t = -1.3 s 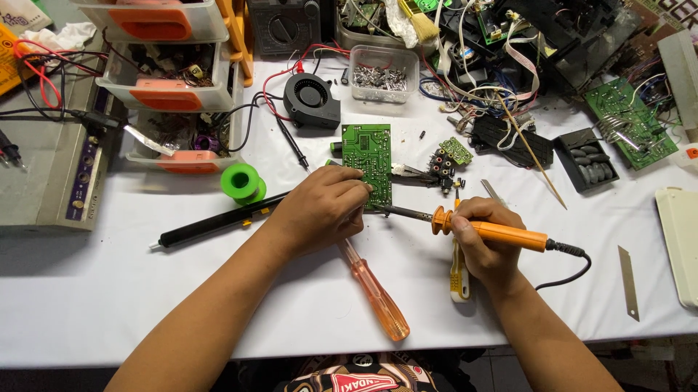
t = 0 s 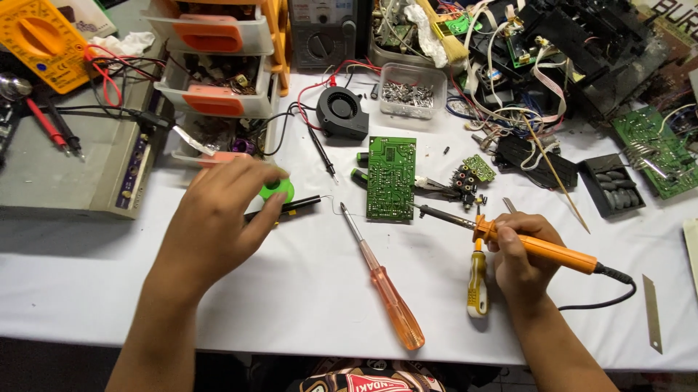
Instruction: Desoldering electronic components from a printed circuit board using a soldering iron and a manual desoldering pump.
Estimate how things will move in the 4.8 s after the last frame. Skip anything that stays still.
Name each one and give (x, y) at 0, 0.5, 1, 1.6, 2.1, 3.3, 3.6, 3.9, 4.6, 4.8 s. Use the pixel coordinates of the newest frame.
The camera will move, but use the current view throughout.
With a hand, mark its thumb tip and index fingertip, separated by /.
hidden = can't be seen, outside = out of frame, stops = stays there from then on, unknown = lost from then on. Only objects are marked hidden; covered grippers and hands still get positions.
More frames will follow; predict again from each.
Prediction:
black and yellow desoldering pump: (267, 212) (251, 226) (247, 132) (366, 169) (362, 166) (375, 183) (379, 188) (382, 189) (355, 168) (344, 152)
left hand: (281, 195)/(281, 183) (233, 241)/(248, 216) (288, 170)/(273, 116) (377, 181)/(383, 161) (377, 180)/(380, 166) (388, 197)/(385, 173) (395, 200)/(389, 176) (397, 201)/(390, 179) (365, 182)/(363, 149) (350, 161)/(342, 127)
right hand: (504, 228)/(503, 234) (504, 224)/(501, 229) (502, 222)/(499, 228) (489, 225)/(486, 229) (484, 224)/(480, 228) (485, 225)/(479, 229) (485, 224)/(479, 229) (485, 224)/(479, 228) (500, 225)/(494, 229) (505, 225)/(500, 229)

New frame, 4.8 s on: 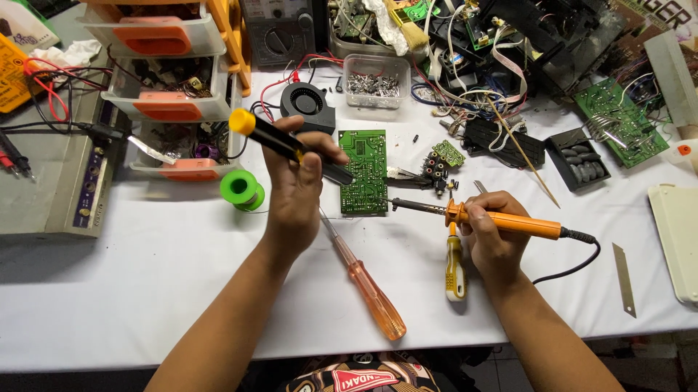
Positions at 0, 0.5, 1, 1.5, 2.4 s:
orange soldering iron: (479, 218) (481, 220) (475, 222) (472, 222) (462, 218)
black and yellow desoldering pump: (294, 150) outside outside (336, 60) (320, 165)
left hand: (308, 159)/(298, 124) outside outside (352, 76)/(356, 38) (331, 179)/(337, 161)
right hand: (474, 208)/(470, 212) (473, 209)/(472, 217) (467, 214)/(464, 218) (465, 213)/(462, 219) (455, 209)/(452, 215)

